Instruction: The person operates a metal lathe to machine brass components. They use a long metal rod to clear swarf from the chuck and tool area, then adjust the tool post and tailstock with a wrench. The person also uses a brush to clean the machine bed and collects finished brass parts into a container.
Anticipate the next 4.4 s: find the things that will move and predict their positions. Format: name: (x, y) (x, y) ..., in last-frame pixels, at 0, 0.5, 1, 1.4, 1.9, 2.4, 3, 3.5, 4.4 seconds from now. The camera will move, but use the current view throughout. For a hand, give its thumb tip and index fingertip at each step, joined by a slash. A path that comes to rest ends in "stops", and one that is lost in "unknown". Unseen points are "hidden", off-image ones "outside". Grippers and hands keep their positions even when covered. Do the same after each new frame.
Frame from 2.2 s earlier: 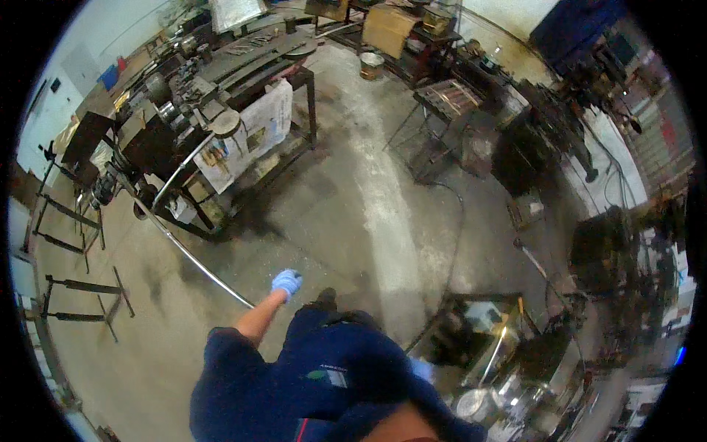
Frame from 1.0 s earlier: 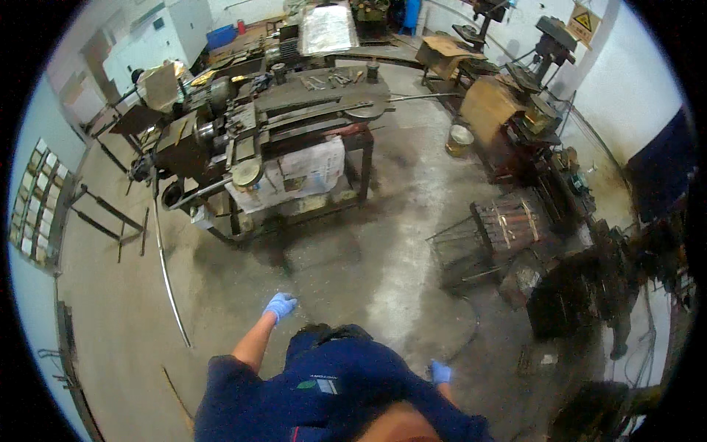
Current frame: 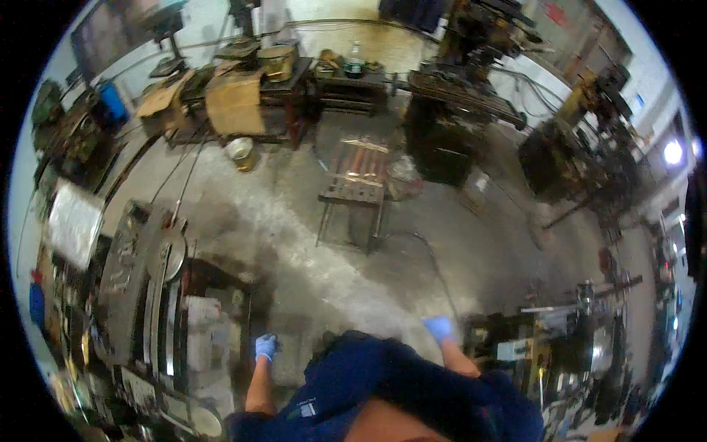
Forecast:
left hand: (275, 337)/(276, 336) (294, 324)/(295, 326) (285, 342)/(284, 333) (321, 296)/(319, 299) (329, 317)/(329, 319) (358, 285)/(356, 285) (446, 216)/(444, 219) (477, 207)/(474, 207) (487, 198)/(485, 198)
right hand: (419, 323)/(429, 324) (428, 363)/(435, 370) (429, 351)/(433, 361) (427, 392)/(429, 401) (447, 368)/(447, 376) (448, 362)/(445, 372) (435, 331)/(424, 340) (483, 298)/(476, 310) (540, 285)/(537, 294)

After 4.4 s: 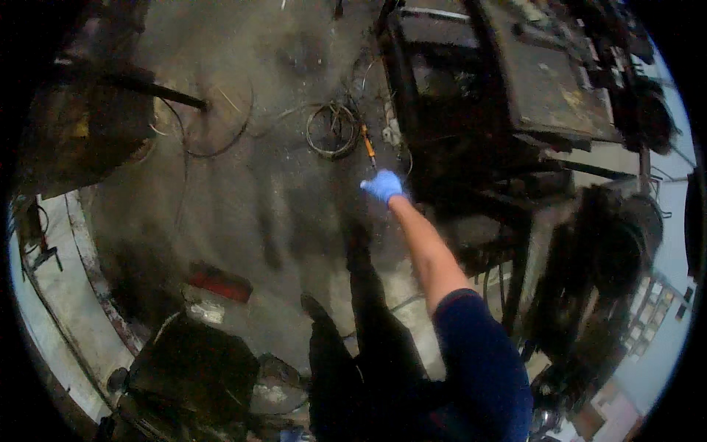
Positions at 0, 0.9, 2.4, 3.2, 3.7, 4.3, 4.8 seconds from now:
orange air blow gun: (368, 145) (346, 160) outside outside (621, 395) (638, 353) (642, 332)
clear air hose: (331, 130) (335, 126) outside outside outside (570, 418) (588, 385)
left hand: (282, 402)/(286, 406) (284, 394)/(288, 394) outside (396, 437)/(397, 432) outside outside outside
right hand: (362, 186)/(378, 182) (344, 179)/(355, 176) outside outside (614, 402)/(610, 400) (632, 362)/(634, 353) (640, 339)/(641, 328)

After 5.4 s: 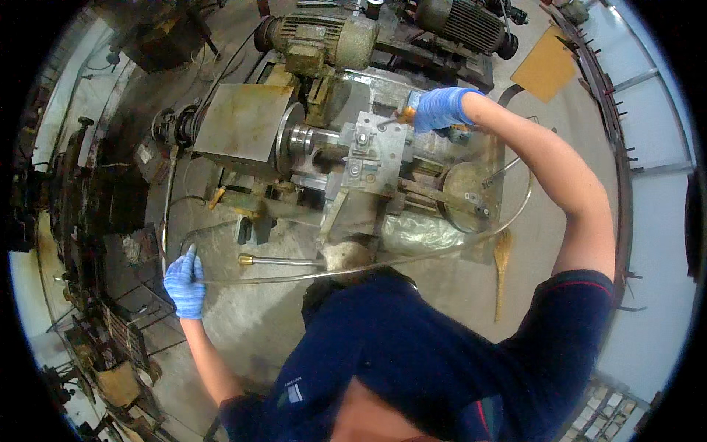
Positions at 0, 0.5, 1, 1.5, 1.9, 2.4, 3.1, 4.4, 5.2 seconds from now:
orange air blow gun: (407, 115) (412, 120) (412, 118) (421, 145) (409, 168) (405, 171) (402, 116) (392, 112) (396, 108)
clear air hose: (370, 266) (372, 270) (367, 269) (365, 295) (352, 308) (348, 311) (348, 281) (343, 269) (338, 271)
right hand: (415, 133)/(425, 123) (419, 136)/(426, 130) (422, 135)/(428, 127) (428, 168)/(439, 154) (418, 189)/(431, 175) (413, 191)/(428, 180) (405, 133)/(421, 126) (401, 132)/(408, 120) (403, 131)/(410, 120)

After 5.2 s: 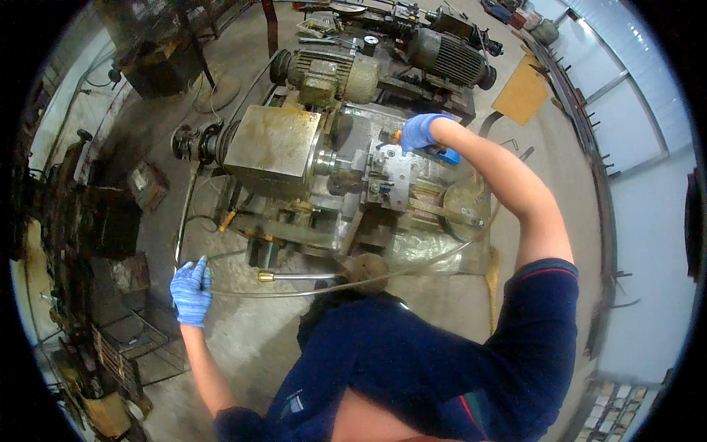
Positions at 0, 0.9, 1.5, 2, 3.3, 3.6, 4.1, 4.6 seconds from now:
orange air blow gun: (398, 136) (407, 139) (426, 226) (394, 260) (180, 422) (150, 418) (128, 419) (133, 399)
clear air hose: (353, 285) (356, 283) (348, 326) (278, 347) hidden hidden (146, 364) (155, 353)
left hand: (205, 271)/(203, 257) (199, 257)/(198, 246) (188, 252)/(189, 239) (213, 344)/(203, 330) outside/(181, 441) (167, 427)/(167, 424) (167, 395)/(165, 390) (165, 380)/(163, 375)
right hand: (405, 155)/(409, 146) (411, 156)/(420, 157) (424, 242)/(439, 247) (381, 289)/(379, 270) (184, 429)/(179, 407) (156, 425)/(157, 411) (140, 429)/(124, 406) (149, 404)/(135, 378)

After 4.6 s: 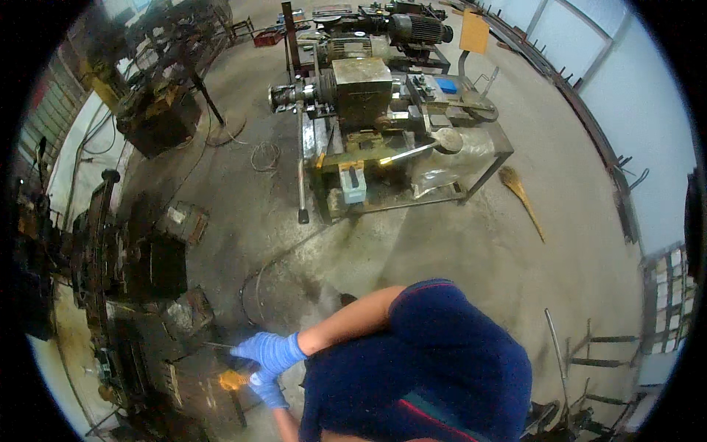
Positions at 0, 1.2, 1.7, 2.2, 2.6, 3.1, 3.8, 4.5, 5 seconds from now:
orange air blow gun: (232, 380) (463, 99) (443, 87) (435, 85) (442, 79) (435, 86) (431, 67) (430, 67) (443, 84)
clear air hose: (260, 293) (432, 231) (456, 187) (469, 181) (469, 180) (465, 195) (462, 183) (460, 180) (470, 175)
left hand: (267, 357)/(262, 354) (362, 266)/(359, 263) (378, 224)/(375, 223) (405, 228)/(402, 226) (413, 222)/(411, 218) (407, 230)/(404, 226) (407, 221)/(404, 218) (402, 220)/(400, 215) (404, 214)/(401, 210)
right hand: (258, 377)/(233, 347) (463, 107)/(466, 111) (449, 91)/(448, 94) (445, 89)/(441, 88) (451, 82)/(448, 80) (447, 89)/(444, 87) (437, 71)/(435, 72) (435, 74)/(436, 73) (454, 89)/(456, 87)

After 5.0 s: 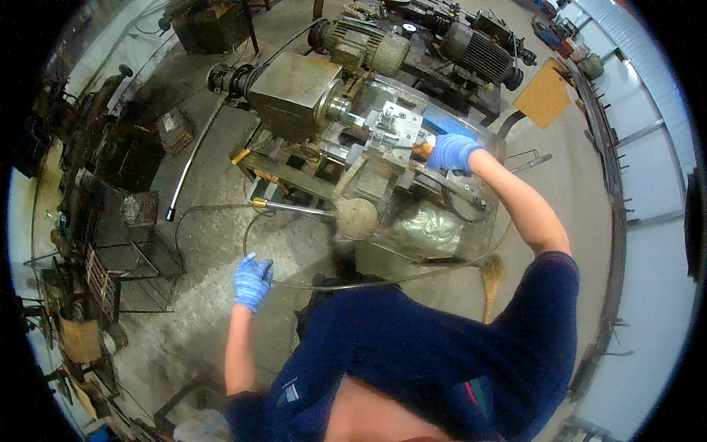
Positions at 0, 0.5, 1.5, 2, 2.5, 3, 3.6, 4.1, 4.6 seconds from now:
orange air blow gun: (423, 149) (378, 137) (85, 274) (85, 296) (84, 314) (82, 315) hidden hidden (90, 326)
clear air hose: (359, 285) (293, 290) hidden hidden hidden hidden hidden hidden hidden
left hand: (269, 269)/(270, 264) (247, 278)/(247, 273) (173, 355)/(174, 353) (173, 362)/(178, 363) (155, 392)/(159, 394) (108, 389)/(110, 389) (107, 380)/(109, 383) (106, 373)/(108, 373) (104, 395)/(109, 394)
right hand: (430, 164)/(443, 162) (416, 149)/(419, 139) (118, 250)/(115, 243) (104, 289)/(94, 280) (111, 285)/(102, 276) (113, 281)/(106, 269) (92, 293)/(93, 290) (81, 355)/(81, 351) (104, 384)/(105, 383)

